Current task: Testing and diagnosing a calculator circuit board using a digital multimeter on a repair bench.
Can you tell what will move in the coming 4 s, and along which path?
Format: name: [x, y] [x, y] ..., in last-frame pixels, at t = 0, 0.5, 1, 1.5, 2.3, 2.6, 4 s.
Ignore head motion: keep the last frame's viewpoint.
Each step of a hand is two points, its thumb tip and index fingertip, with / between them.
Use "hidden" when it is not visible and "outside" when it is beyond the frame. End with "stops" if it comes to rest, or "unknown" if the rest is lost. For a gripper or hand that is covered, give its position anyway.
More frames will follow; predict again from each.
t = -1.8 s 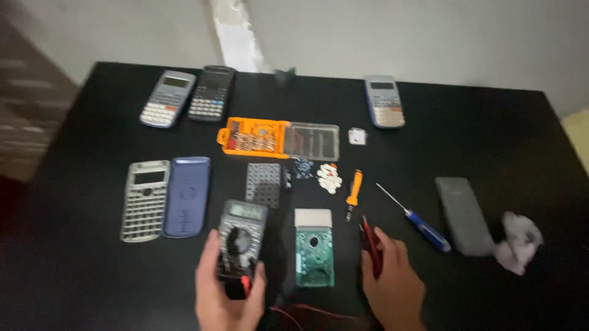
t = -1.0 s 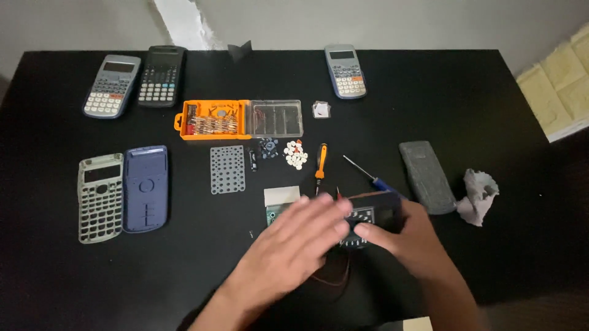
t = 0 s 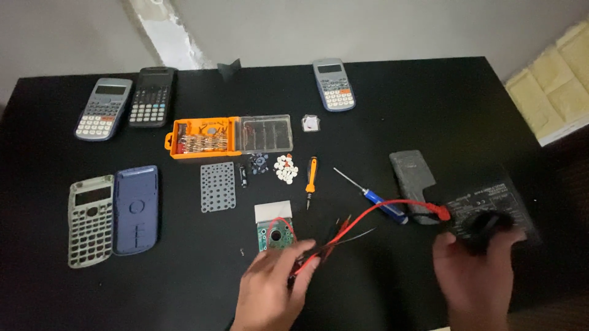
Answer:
black digital multimeter: [485, 217] [452, 220] [428, 218] [410, 276] [414, 294] [422, 268] [432, 296]
red and black test probes with leads: [333, 239] [355, 231] [368, 223] [368, 220] [349, 212] [353, 224] [339, 205]
left hand: [313, 263]/[312, 244] [378, 260]/[334, 189] [380, 251]/[379, 255] [370, 259]/[360, 262] [343, 240]/[344, 243] [354, 254]/[363, 245] [370, 288]/[376, 281]
right hand: [516, 226]/[496, 210] [486, 224]/[469, 200] [462, 216]/[433, 200] [412, 248]/[398, 236] [408, 282]/[400, 265] [405, 274]/[408, 254] [410, 291]/[425, 263]

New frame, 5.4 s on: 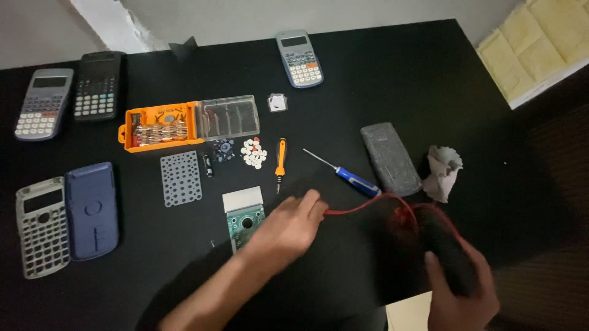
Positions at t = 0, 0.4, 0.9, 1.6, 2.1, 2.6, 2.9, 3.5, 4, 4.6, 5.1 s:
black digital multimeter: [440, 250] [494, 239] [469, 215] [426, 203] [394, 214] [442, 187] [488, 179] outside [392, 203] [364, 205] [344, 209]
red and black test probes with leads: [315, 211] [282, 267] [232, 313] [243, 280] [309, 252] [269, 307] [218, 307] [195, 175] [242, 288] [297, 284] [301, 293]
left hand: [320, 217]/[324, 212] [286, 271]/[283, 268] [256, 290]/[230, 324] [274, 276]/[258, 287] [340, 248]/[339, 241] [288, 306]/[280, 312] [229, 308]/[227, 307] [180, 176]/[183, 175] [238, 293]/[243, 278] [312, 289]/[299, 287] [317, 298]/[302, 309]
right hand: [430, 256]/[457, 237] [475, 232]/[519, 227] [435, 215]/[463, 214] [429, 210]/[455, 168] [388, 222]/[420, 185] [437, 192]/[466, 167] [507, 182]/[505, 163] outside [399, 208]/[410, 180] [387, 190]/[393, 169] [363, 203]/[374, 196]

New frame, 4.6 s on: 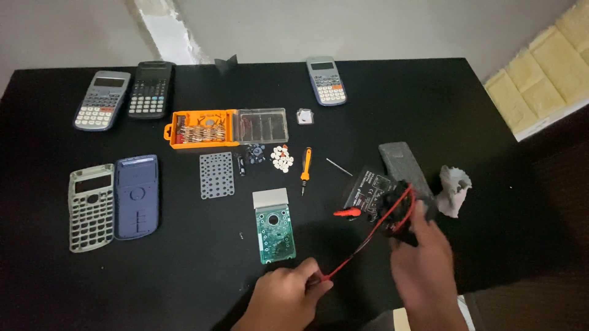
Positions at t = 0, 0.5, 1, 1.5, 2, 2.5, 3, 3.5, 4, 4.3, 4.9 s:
black digital multimeter: [388, 204] [361, 217] [348, 213] stops
red and black test probes with leads: [315, 281] [318, 291] [310, 284] [305, 278] [299, 270] [297, 275] [296, 273] [299, 270] [300, 266] [303, 266] [305, 266]
left hand: [328, 286]/[317, 284] [333, 296]/[317, 306] [330, 283]/[323, 297] [321, 275]/[316, 290] [299, 279]/[309, 275] [286, 293]/[293, 274] [299, 318]/[291, 272] [289, 294]/[291, 266] [288, 292]/[289, 253] [298, 290]/[294, 255] [302, 294]/[299, 272]
right hand: [408, 193]/[412, 179] [379, 212]/[388, 208] [376, 250]/[382, 248] [320, 304]/[322, 303] [330, 284]/[326, 289] [318, 264]/[310, 261] [314, 263]/[308, 258] [314, 262]/[310, 257] [309, 267]/[305, 264] [305, 272]/[299, 273] [305, 270]/[302, 277]

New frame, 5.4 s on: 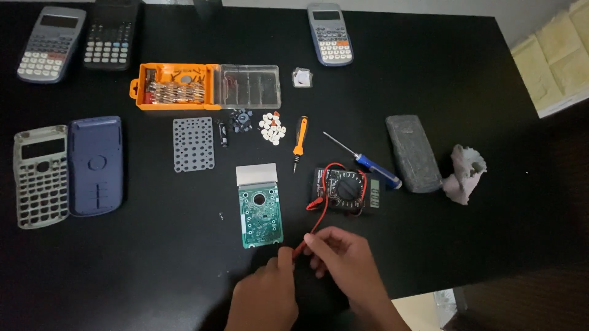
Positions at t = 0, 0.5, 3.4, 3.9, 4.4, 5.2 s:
black digital multimeter: [346, 191] [346, 191] hidden [346, 186] [335, 188] [327, 194]
red and black test probes with leads: [298, 250] [298, 253] [309, 206] [310, 194] [308, 181] [294, 183]
left hand: [292, 285]/[290, 267] [303, 263]/[290, 270] [311, 200]/[309, 200] [327, 198]/[303, 202] [316, 188]/[304, 186] [304, 192]/[285, 155]
right hand: [307, 240]/[303, 249] [328, 230]/[330, 234] unknown

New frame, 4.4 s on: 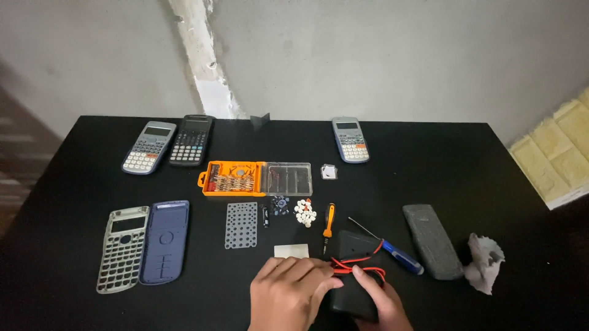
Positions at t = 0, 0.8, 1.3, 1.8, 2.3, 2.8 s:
black digital multimeter: [357, 274] [350, 279] [345, 212] [320, 137] [312, 136] [313, 135]
red and black test probes with leads: [335, 269] [322, 268] [306, 207] [293, 131] [286, 141] [290, 143]
left hand: [342, 276]/[332, 274] [332, 279]/[317, 247] [268, 253]/[250, 232] [256, 252]/[248, 239] [259, 254]/[251, 242] [256, 246]/[249, 236]
right hand: [349, 320]/[354, 268] [340, 318]/[348, 261] [318, 207]/[329, 179] [318, 129]/[325, 133] [306, 131]/[316, 137] [309, 129]/[319, 136]

